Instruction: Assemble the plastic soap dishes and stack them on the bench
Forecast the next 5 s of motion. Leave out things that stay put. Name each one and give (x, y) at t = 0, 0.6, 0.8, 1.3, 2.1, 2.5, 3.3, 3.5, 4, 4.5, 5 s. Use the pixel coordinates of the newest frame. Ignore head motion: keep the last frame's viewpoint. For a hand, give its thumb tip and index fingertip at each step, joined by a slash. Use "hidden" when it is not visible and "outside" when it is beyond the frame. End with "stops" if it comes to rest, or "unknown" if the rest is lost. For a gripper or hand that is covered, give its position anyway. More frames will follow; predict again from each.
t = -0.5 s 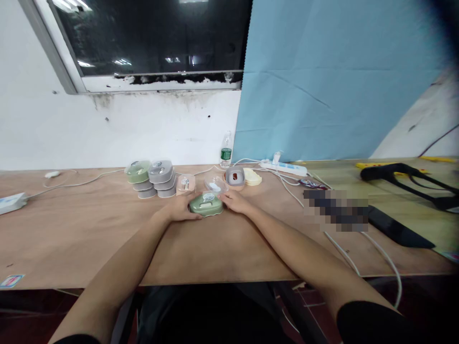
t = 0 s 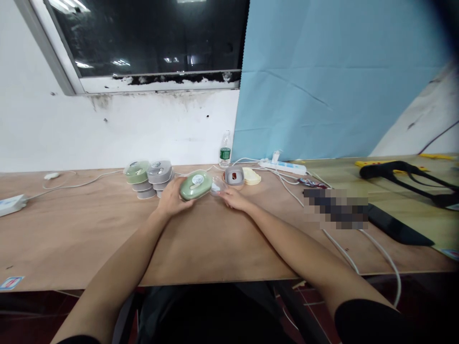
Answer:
green soap dish: (195, 187) (187, 184) (189, 183) (200, 195) (204, 202) (204, 202) (184, 182) stops
clear plastic lid: (196, 182) (192, 179) (200, 191) (203, 201) (206, 198) (206, 197) (184, 176) stops
left hand: (194, 200)/(189, 178) (190, 192)/(181, 182) (191, 193)/(182, 184) (198, 208)/(194, 196) (199, 216)/(200, 191) (198, 213)/(198, 190) (189, 193)/(175, 175) (189, 191)/(175, 175) (188, 191)/(176, 175) (188, 189)/(175, 178) (188, 191)/(185, 182)
right hand: (217, 190)/(226, 202) (215, 196)/(225, 203) (214, 196)/(224, 202) (212, 205)/(216, 185) (212, 191)/(221, 198) (213, 193)/(222, 202) (217, 190)/(222, 198) (216, 191)/(221, 198) (215, 193)/(221, 199) (215, 193)/(221, 199) (225, 183)/(228, 189)

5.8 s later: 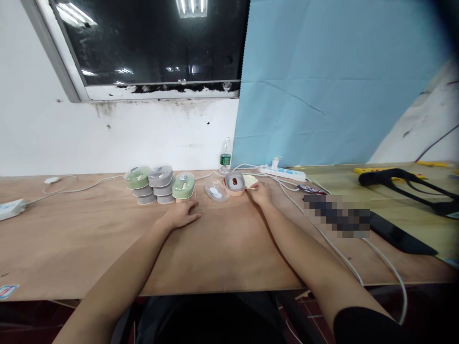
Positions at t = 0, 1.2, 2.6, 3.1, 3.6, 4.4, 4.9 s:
cream soap dish base: (250, 181) (208, 217) (209, 218) (210, 221) stops
grey soap dish body: (235, 182) (235, 182) (234, 178) (213, 193) (208, 202) (210, 215) (209, 214)
left hand: (200, 215)/(199, 204) (201, 212)/(202, 209) (200, 213)/(201, 209) (200, 209)/(198, 201) (195, 199)/(196, 193) (196, 208)/(198, 202) (194, 207)/(197, 200)
right hand: (248, 189)/(251, 188) (217, 204)/(223, 209) (237, 187)/(237, 187) (225, 190)/(226, 190) (220, 192)/(230, 207) (220, 199)/(219, 195) (221, 200)/(226, 195)

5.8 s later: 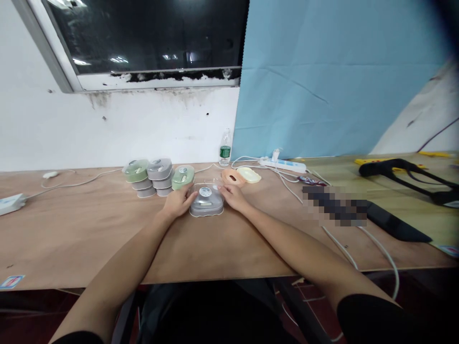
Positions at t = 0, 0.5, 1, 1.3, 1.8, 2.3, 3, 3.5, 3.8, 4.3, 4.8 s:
grey soap dish body: (207, 205) (207, 206) (207, 206) (207, 205) (207, 206) (206, 199) (177, 174) stops
clear plastic lid: (206, 193) (206, 199) (207, 199) (206, 199) (206, 199) (207, 194) (177, 168) stops
left hand: (196, 192)/(193, 184) (197, 196)/(195, 196) (198, 196)/(194, 200) (198, 197)/(194, 199) (200, 202)/(200, 191) (203, 212)/(199, 184) (184, 182)/(163, 166) (184, 184)/(169, 168) stops

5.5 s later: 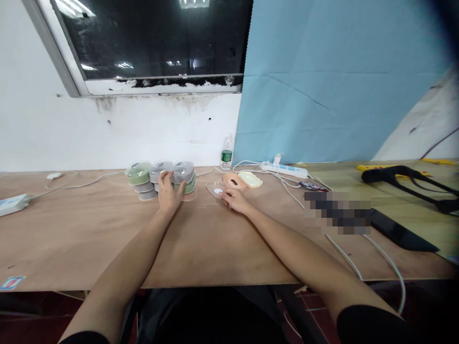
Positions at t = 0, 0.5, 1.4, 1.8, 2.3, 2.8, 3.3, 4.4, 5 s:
cream soap dish base: (250, 179) (248, 178) (256, 167) (214, 193) (210, 210) (211, 210) (210, 210) (211, 215) hidden
peach soap dish body: (234, 182) (234, 182) (234, 182) (234, 182) (234, 182) (232, 181) (233, 183) (210, 200) (210, 209)
left hand: (183, 183)/(172, 172) (202, 206)/(202, 204) (202, 210)/(201, 202) (203, 210)/(201, 191) (205, 215)/(205, 198) (205, 213)/(204, 202) (204, 211)/(203, 200) (200, 200)/(200, 190) (200, 205)/(200, 200)
right hand: (219, 192)/(224, 199) (252, 178)/(251, 181) (257, 177)/(257, 176) (225, 189)/(225, 185) (217, 203)/(217, 204) (235, 185)/(232, 181) (235, 185)/(239, 184) (223, 190)/(221, 197) (221, 196)/(219, 194)

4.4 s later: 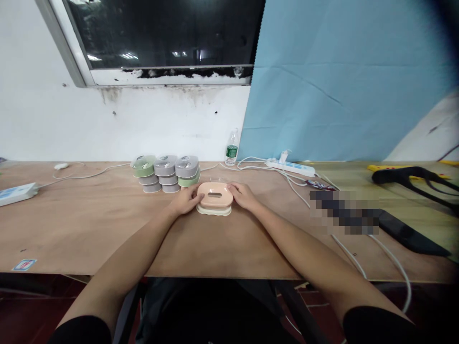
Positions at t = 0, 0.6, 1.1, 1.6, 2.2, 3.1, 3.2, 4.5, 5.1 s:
peach soap dish body: (214, 195) (214, 204) (215, 204) (215, 204) (215, 204) (215, 203) (215, 203) (216, 200) (222, 194)
clear plastic lid: (221, 181) (221, 185) (223, 185) (218, 190) (215, 196) (215, 195) (215, 195) (216, 193) (223, 188)
left hand: (204, 195)/(204, 185) (204, 200)/(203, 195) (205, 198)/(203, 189) (203, 193)/(200, 194) (201, 193)/(198, 204) (202, 192)/(197, 203) (203, 194)/(198, 203) (208, 208)/(198, 206) (205, 202)/(200, 203)
right hand: (227, 186)/(224, 192) (225, 191)/(223, 189) (227, 191)/(232, 188) (230, 185)/(231, 189) (224, 192)/(235, 201) (224, 193)/(233, 198) (224, 192)/(233, 197) (225, 189)/(228, 197) (233, 185)/(235, 193)

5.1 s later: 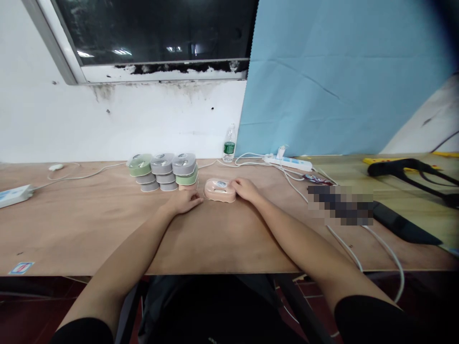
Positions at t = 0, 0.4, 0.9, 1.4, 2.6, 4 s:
peach soap dish body: (220, 191) (223, 187) (211, 190) (210, 186) (208, 182) (207, 182)
clear plastic lid: (221, 184) (224, 180) (211, 182) (210, 178) (208, 175) (208, 175)
left hand: (203, 200)/(198, 201) (203, 200)/(201, 197) (204, 202)/(202, 184) (203, 202)/(203, 194) (203, 202)/(201, 195) (197, 187)/(195, 175)
right hand: (231, 182)/(233, 189) (236, 179)/(233, 176) (220, 194)/(219, 182) (219, 192)/(221, 180) (220, 196)/(217, 191) (213, 193)/(213, 175)

